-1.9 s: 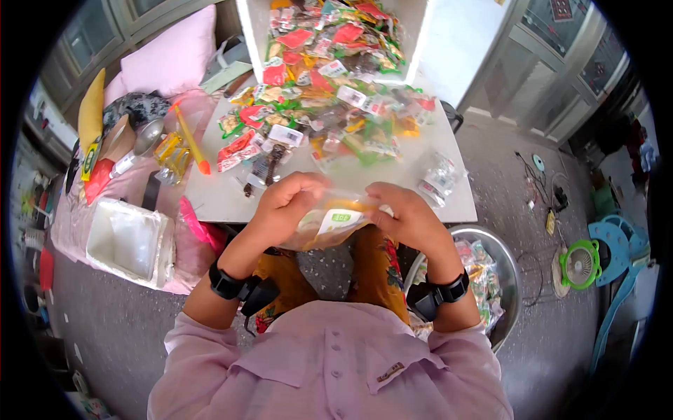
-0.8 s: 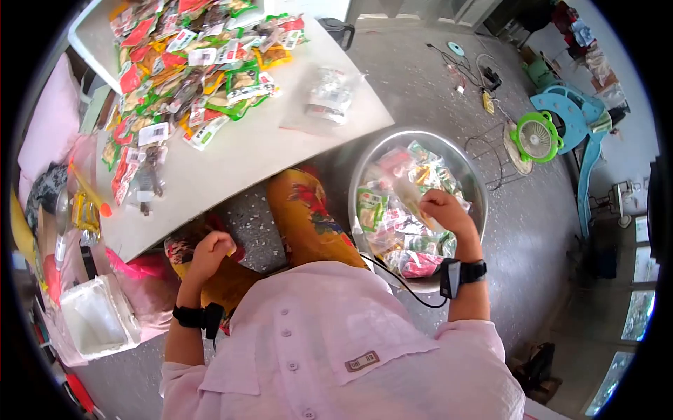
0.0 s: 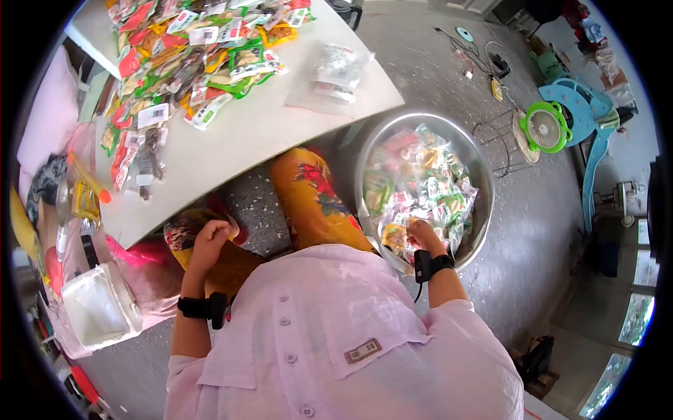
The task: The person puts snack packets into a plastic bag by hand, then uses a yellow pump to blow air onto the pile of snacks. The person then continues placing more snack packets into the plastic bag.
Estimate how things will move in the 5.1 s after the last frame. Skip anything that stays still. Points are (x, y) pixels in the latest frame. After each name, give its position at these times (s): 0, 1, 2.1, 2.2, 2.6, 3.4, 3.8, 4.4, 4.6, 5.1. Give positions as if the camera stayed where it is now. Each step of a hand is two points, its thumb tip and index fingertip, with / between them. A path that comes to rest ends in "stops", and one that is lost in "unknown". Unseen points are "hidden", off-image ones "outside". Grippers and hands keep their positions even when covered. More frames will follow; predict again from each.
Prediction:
clear plastic bag: hidden (102, 295) (184, 184) (186, 186) (173, 190) (132, 171) (156, 173) (153, 159) stops
dark snack packet with white label: (150, 142) (150, 142) (150, 142) (150, 142) (150, 142) (174, 136) (207, 141) (215, 161) (218, 170) (196, 165)
dark snack packet with white label: (141, 168) (141, 168) (141, 168) (141, 168) (141, 168) (148, 158) (169, 174) (106, 202) stops
left hand: (227, 230)/(228, 227) (115, 306)/(118, 309) (202, 207)/(207, 206) (203, 206)/(208, 206) (191, 211)/(190, 209) (152, 167)/(153, 167) (186, 168)/(185, 167) (173, 176)/(171, 177) (175, 178)/(173, 180) (180, 180)/(178, 180)
right hand: (408, 231)/(409, 234) (288, 172)/(287, 168) (204, 191)/(202, 196) (206, 191)/(204, 196) (198, 202)/(198, 206) (218, 173)/(215, 175) (216, 150)/(225, 133) (237, 170)/(232, 153) (238, 174)/(233, 160) (199, 156)/(202, 143)

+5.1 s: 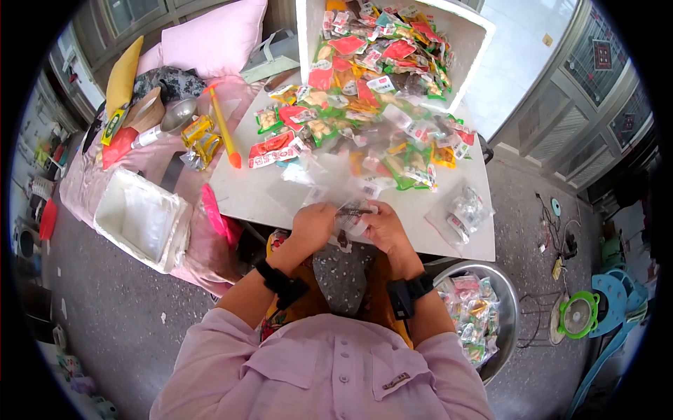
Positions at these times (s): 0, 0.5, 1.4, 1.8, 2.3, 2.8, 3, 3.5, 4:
clear plastic bag: (321, 186) (315, 185) (314, 185) (312, 185) (311, 189) (319, 198) (319, 198) (317, 196) (312, 197)
dark snack packet with white label: (342, 212) (313, 189) (303, 189) (308, 187) (308, 187) (314, 193) (316, 194) (315, 194) (309, 195)
dark snack packet with white label: (354, 217) (354, 217) (369, 207) (385, 210) (394, 222) (348, 224) (326, 212) (318, 208) (315, 206)
left hand: (332, 217)/(330, 215) (334, 221)/(332, 220) (335, 213)/(336, 209) (338, 212)/(338, 207) (343, 213)/(344, 206) (355, 223)/(357, 216) (355, 225)/(356, 218) (345, 232)/(348, 222) (344, 229)/(347, 221)
right hand: (359, 213)/(361, 203) (350, 209)/(350, 205) (386, 226)/(396, 221) (403, 228)/(405, 222) (423, 241)/(424, 234) (376, 224)/(374, 220) (360, 216)/(359, 212) (349, 222)/(345, 223) (357, 222)/(361, 214)

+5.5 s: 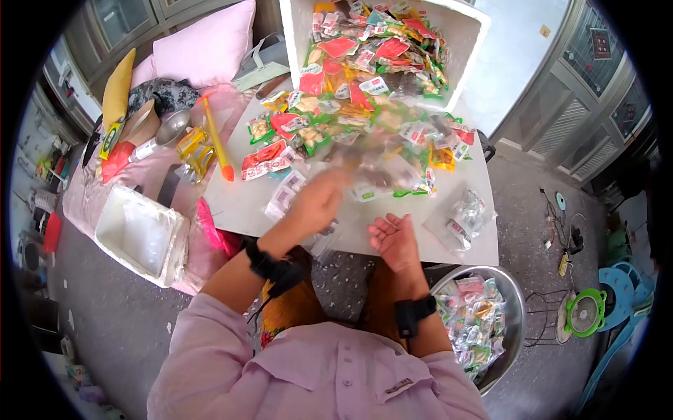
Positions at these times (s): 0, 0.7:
brown snack packet with red and white label: (373, 166) (389, 254)
left hand: (340, 193)/(342, 185) (328, 252)/(327, 233)
right hand: (404, 215)/(386, 215) (415, 268)/(412, 260)

